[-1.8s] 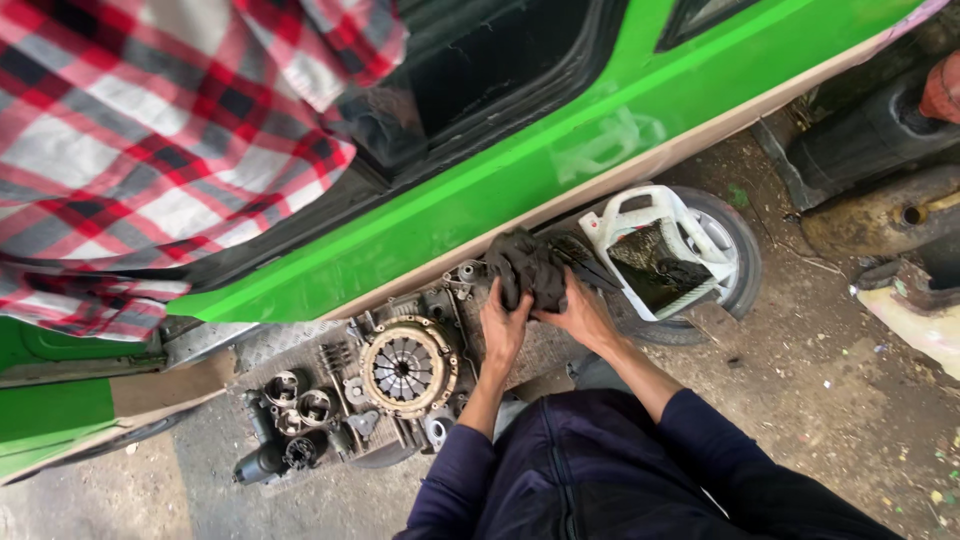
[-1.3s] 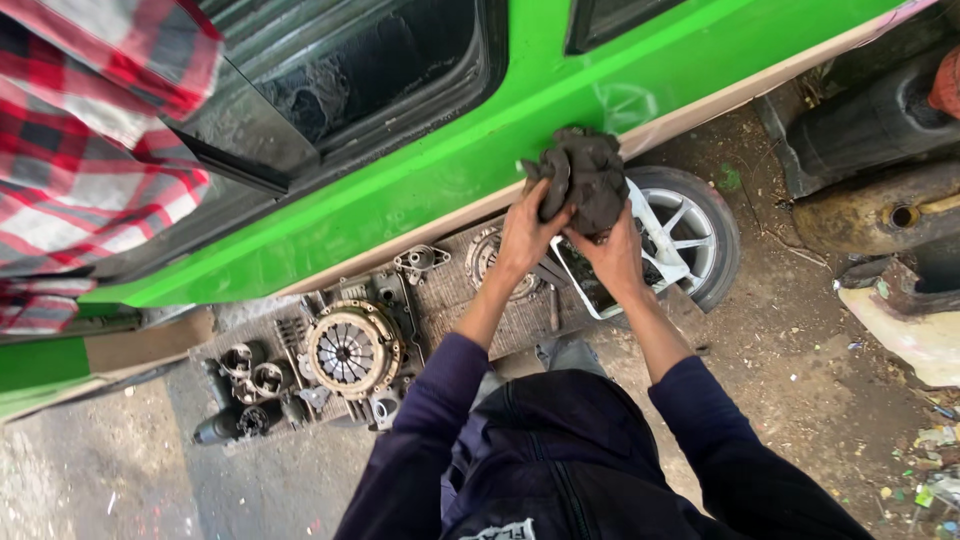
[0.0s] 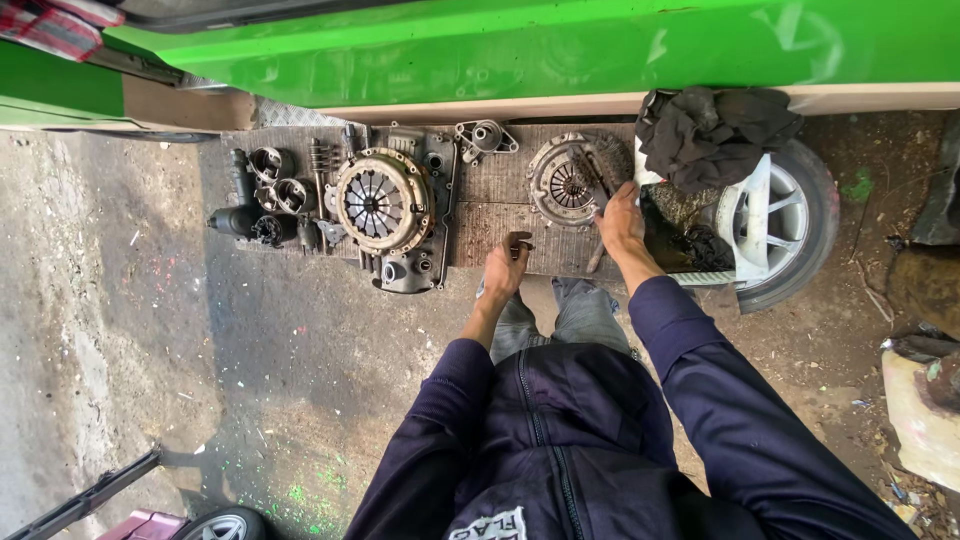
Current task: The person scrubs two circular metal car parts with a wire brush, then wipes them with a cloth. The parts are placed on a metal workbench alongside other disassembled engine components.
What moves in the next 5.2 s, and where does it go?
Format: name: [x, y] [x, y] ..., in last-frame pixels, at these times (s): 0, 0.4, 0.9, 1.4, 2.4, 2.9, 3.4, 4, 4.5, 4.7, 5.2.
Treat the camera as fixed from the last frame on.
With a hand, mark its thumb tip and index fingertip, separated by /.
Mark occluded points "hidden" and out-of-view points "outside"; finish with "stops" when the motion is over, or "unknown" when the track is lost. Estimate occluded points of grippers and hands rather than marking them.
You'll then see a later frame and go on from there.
small dark clutch pressure plate: [569, 183] [569, 183] [569, 183] [569, 183] [569, 183] [582, 185] [584, 184] [576, 194] [513, 216] [497, 215] [496, 211]
dark-handled wire brush: [590, 181] [589, 189] [592, 196] [571, 256] [606, 260] hidden hidden hidden [600, 259] stops
dark-handled wire brush: [605, 174] [604, 182] [607, 195] [583, 263] [620, 262] hidden hidden hidden [620, 265] stops
left hand: [524, 248]/[526, 238] [504, 263]/[506, 255] [487, 273]/[488, 262] [463, 282]/[467, 271] [482, 280]/[486, 270] [544, 218]/[544, 202] [557, 204]/[543, 177] [542, 195]/[527, 188] [486, 222]/[467, 217] [475, 223]/[456, 214] [481, 221]/[453, 210]
right hand: [594, 218]/[635, 186] [592, 232]/[623, 214] [579, 235]/[600, 246] [534, 265]/[562, 290] [586, 284]/[621, 287] [587, 214]/[629, 206] [602, 202]/[634, 205] [603, 213]/[626, 215] [548, 223]/[565, 220] [535, 223]/[546, 220] [536, 213]/[552, 205]

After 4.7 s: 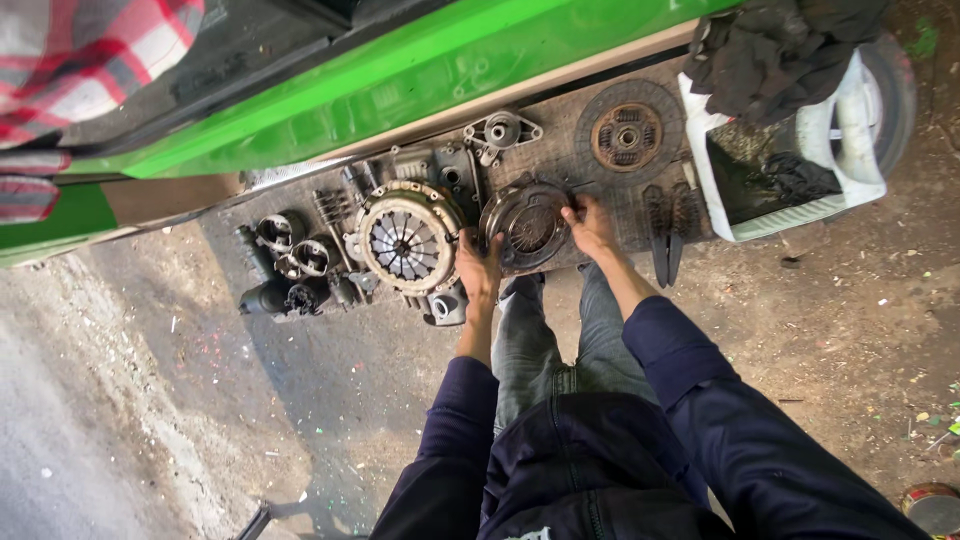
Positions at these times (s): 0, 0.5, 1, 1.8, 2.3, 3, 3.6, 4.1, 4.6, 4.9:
small dark clutch pressure plate: [528, 226] [528, 220] [522, 215] [528, 230] [534, 230] [549, 213] stops
dark-handled wire brush: [678, 231] [678, 231] [678, 231] [669, 229] [667, 228] [664, 225] [617, 217] [651, 207] [641, 203] [640, 209]
left hand: [501, 236]/[475, 231] [508, 235]/[471, 229] [498, 227]/[471, 228] [505, 258]/[475, 264] [514, 254]/[491, 258] [525, 240]/[505, 254] [517, 252]/[502, 231] [513, 251]/[486, 221] stops
right hand: [560, 210]/[570, 201] [558, 199]/[571, 182] [603, 257]/[614, 246] [638, 266]/[671, 257] [646, 258]/[661, 257] [659, 248]/[673, 246] [626, 250]/[644, 245] [672, 221]/[667, 222] [668, 216]/[670, 208] [660, 230]/[670, 223]

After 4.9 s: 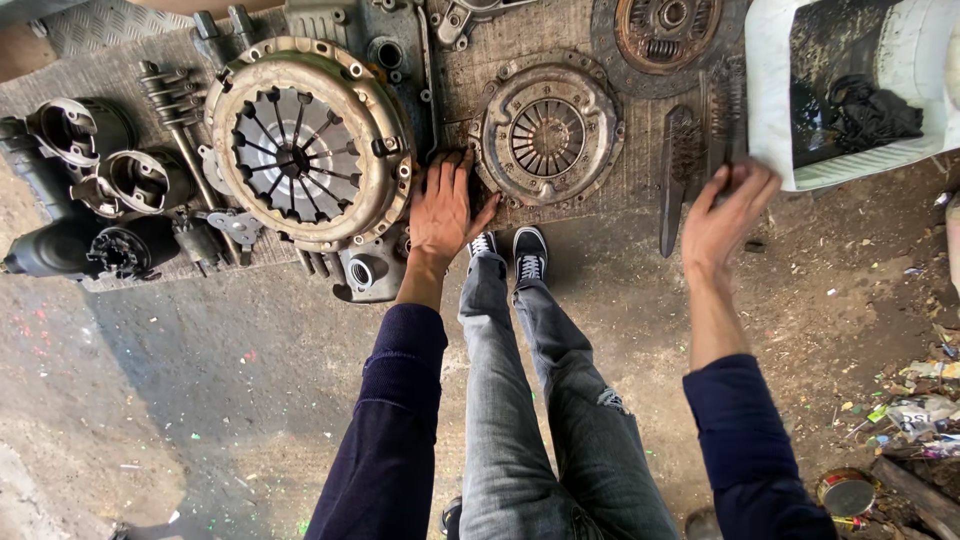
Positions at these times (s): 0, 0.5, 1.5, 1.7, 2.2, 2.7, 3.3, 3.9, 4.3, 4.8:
dark-handled wire brush: [675, 177] [672, 182] [578, 190] [631, 123] [575, 88] [544, 142] [568, 114] [549, 130] [521, 158] [547, 124]
dark-handled wire brush: [717, 132] [708, 153] stops
left hand: [497, 203]/[464, 152] [500, 208]/[468, 151] [511, 213]/[474, 149] [510, 212]/[474, 148] [507, 208]/[468, 144] [506, 211]/[470, 157] [504, 208]/[466, 152] [485, 201]/[472, 182] [486, 204]/[472, 176] [486, 203]/[475, 185]
right hand: [720, 175]/[735, 166] [666, 211]/[666, 214] [610, 201]/[630, 195] [618, 167]/[635, 161] [559, 141]/[580, 135] [565, 159]/[587, 152] [571, 160]/[588, 153] [567, 167]/[585, 163] [548, 166]/[571, 157] [559, 165]/[580, 160]

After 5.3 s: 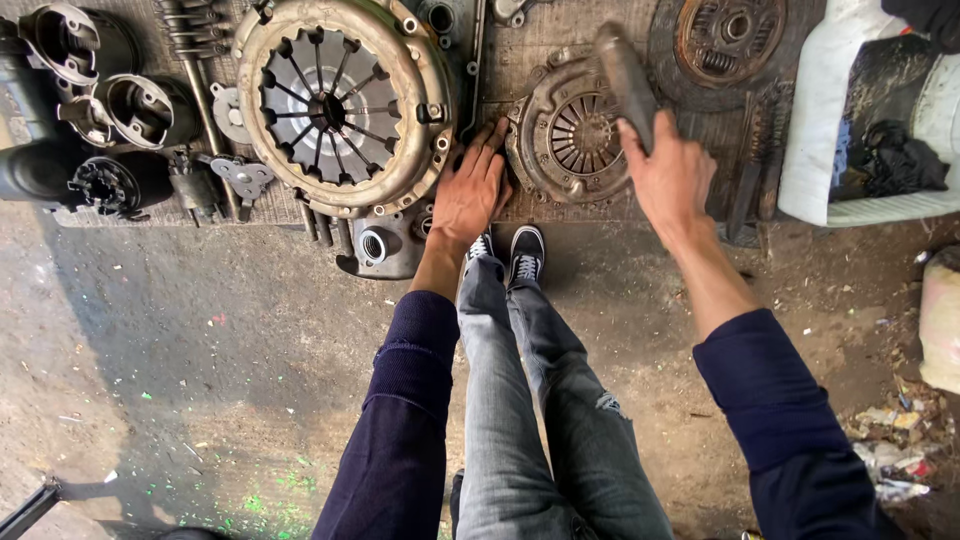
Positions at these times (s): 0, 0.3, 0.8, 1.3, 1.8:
dark-handled wire brush: [629, 87] [631, 111] [596, 83] [640, 116] [657, 118]
right hand: [602, 161]/[626, 165] [632, 140]/[649, 143] [609, 128]/[633, 121] [640, 154]/[656, 162] [642, 169]/[658, 173]

